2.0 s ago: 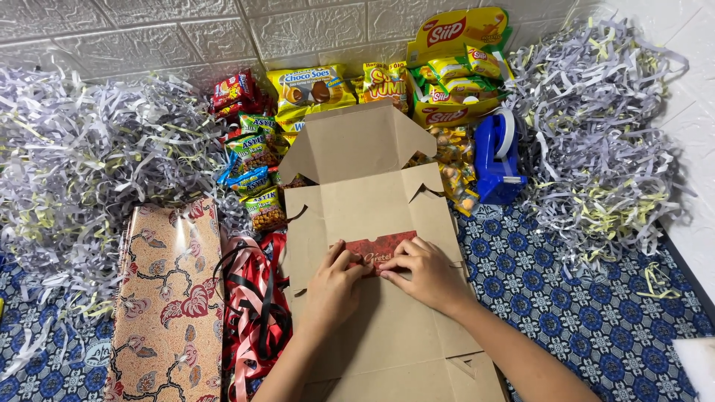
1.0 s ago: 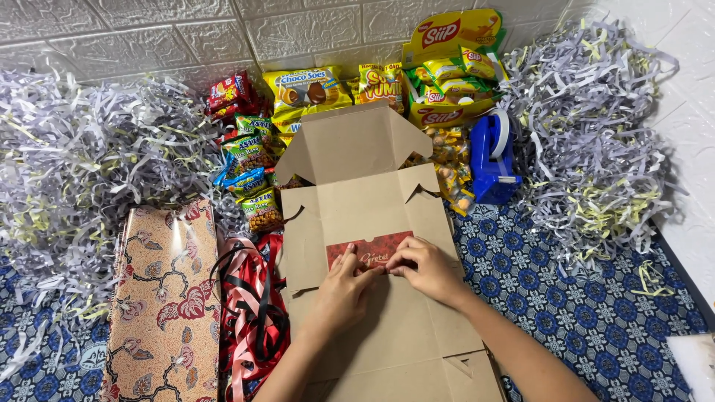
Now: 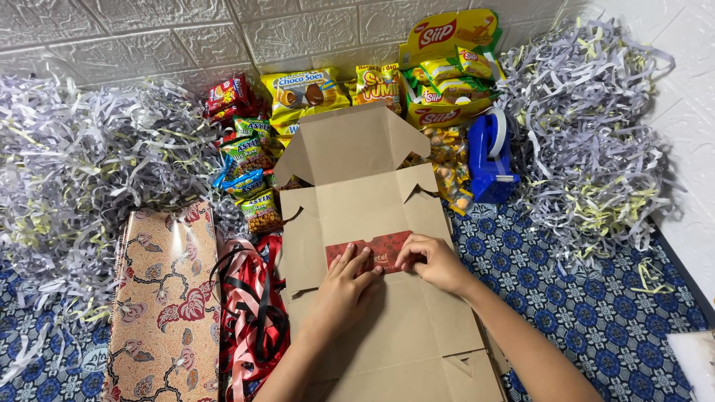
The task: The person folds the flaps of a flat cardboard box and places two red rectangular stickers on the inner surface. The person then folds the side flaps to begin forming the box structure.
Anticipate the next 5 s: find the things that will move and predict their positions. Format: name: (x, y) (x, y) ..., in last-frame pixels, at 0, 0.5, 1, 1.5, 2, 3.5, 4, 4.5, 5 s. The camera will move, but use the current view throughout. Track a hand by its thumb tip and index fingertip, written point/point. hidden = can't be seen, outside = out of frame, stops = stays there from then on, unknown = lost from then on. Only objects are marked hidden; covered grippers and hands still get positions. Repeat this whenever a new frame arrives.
left hand: (376, 283)/(380, 270) (379, 285)/(380, 269) (378, 285)/(381, 271) (377, 282)/(380, 270) (377, 281)/(380, 269) (376, 280)/(362, 251) (363, 273)/(360, 248) (356, 281)/(374, 254) (358, 282)/(375, 259)
right hand: (412, 266)/(398, 269) (402, 241)/(404, 238) (406, 238)/(408, 236) (405, 248)/(406, 245) (405, 249)/(412, 253) (401, 256)/(396, 236) (394, 264)/(383, 243) (396, 264)/(380, 248) (394, 270)/(380, 253)

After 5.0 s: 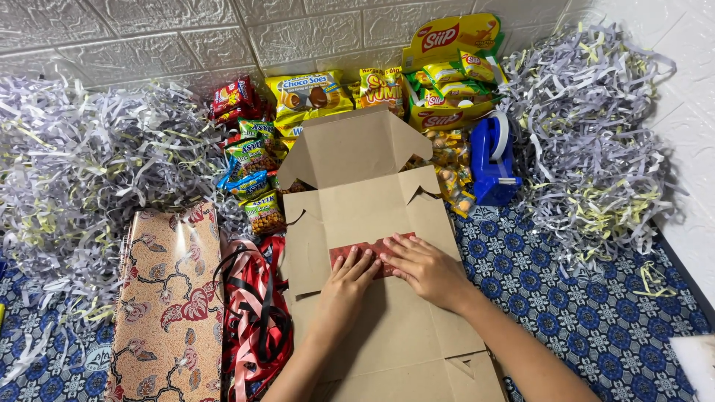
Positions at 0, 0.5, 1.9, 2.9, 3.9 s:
left hand: (360, 283)/(377, 260) (369, 284)/(381, 275) (383, 293)/(381, 291) (374, 292)/(367, 306) (379, 291)/(376, 292)
right hand: (396, 272)/(382, 254) (403, 270)/(384, 269) (416, 297)/(403, 293) (440, 241)/(435, 230) (404, 264)/(396, 264)

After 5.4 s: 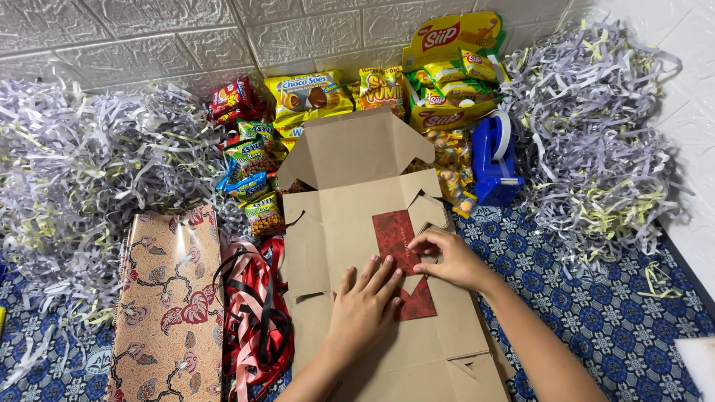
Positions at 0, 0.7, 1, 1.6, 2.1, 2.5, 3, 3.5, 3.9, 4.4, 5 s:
right hand: (413, 269)/(408, 251) (411, 253)/(414, 249) (423, 249)/(412, 252) (413, 246)/(407, 238) (417, 245)/(409, 235) (413, 242)/(406, 231) (407, 234)/(407, 227) (417, 274)/(398, 229) (411, 267)/(401, 227) (402, 259)/(400, 228) (403, 246)/(404, 226)

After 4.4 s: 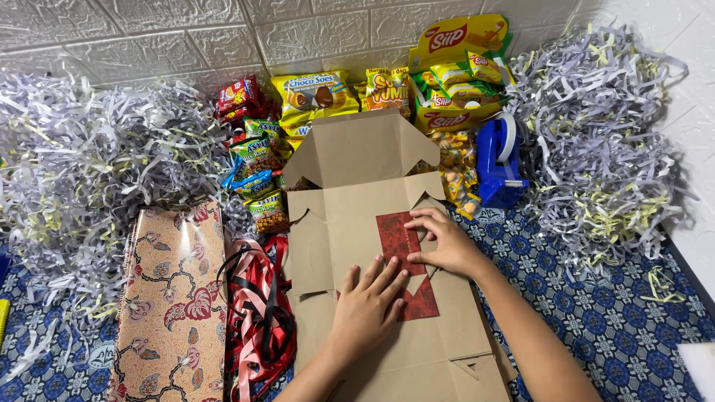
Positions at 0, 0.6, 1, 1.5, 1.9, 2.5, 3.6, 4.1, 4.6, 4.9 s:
right hand: (406, 259)/(405, 227) (407, 246)/(408, 226) (409, 236)/(408, 227) (409, 227)/(409, 227) (411, 220)/(409, 218) (407, 218)/(410, 215) (411, 215)/(415, 218) (412, 227)/(415, 225) (414, 233)/(416, 233) (415, 238)/(417, 239)

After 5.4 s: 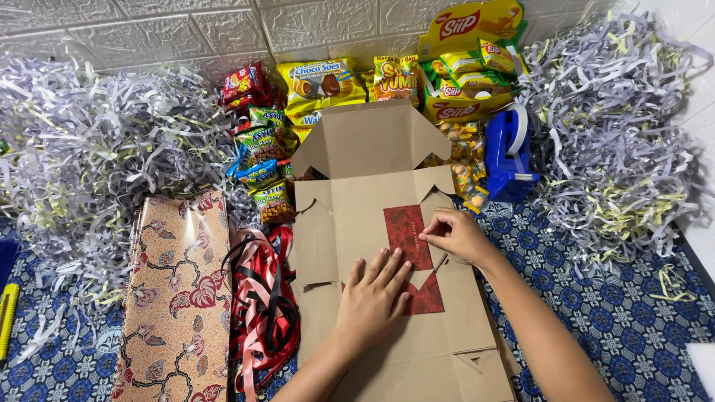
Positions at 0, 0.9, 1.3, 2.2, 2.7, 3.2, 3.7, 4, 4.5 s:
left hand: (407, 293)/(409, 260) (407, 292)/(409, 260) (406, 292)/(408, 260) (407, 292)/(408, 261) (408, 292)/(408, 261) (408, 292)/(410, 261) (340, 249)/(333, 230) (322, 254)/(292, 231) (329, 252)/(313, 230)
right hand: (420, 238)/(428, 239) (421, 245)/(435, 245) (420, 247)/(437, 247) (423, 258)/(437, 258) (423, 263)/(435, 260) (423, 268)/(439, 263) (430, 269)/(433, 264) stops

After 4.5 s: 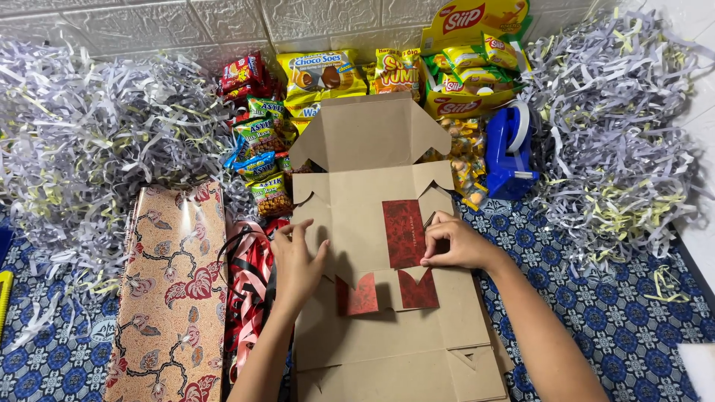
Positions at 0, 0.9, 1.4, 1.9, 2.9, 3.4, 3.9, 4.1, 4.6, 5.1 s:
left hand: (326, 245)/(310, 224) (310, 240)/(297, 217) (353, 250)/(351, 235) (351, 248)/(352, 234) (335, 217)/(336, 211) (336, 224)/(336, 216) (340, 229)/(337, 221) (339, 231)/(336, 229) (338, 238)/(334, 237) (339, 247)/(338, 236)
right hand: (426, 263)/(429, 258) (424, 265)/(428, 258) (419, 259)/(415, 244) (380, 257)/(373, 250) stops

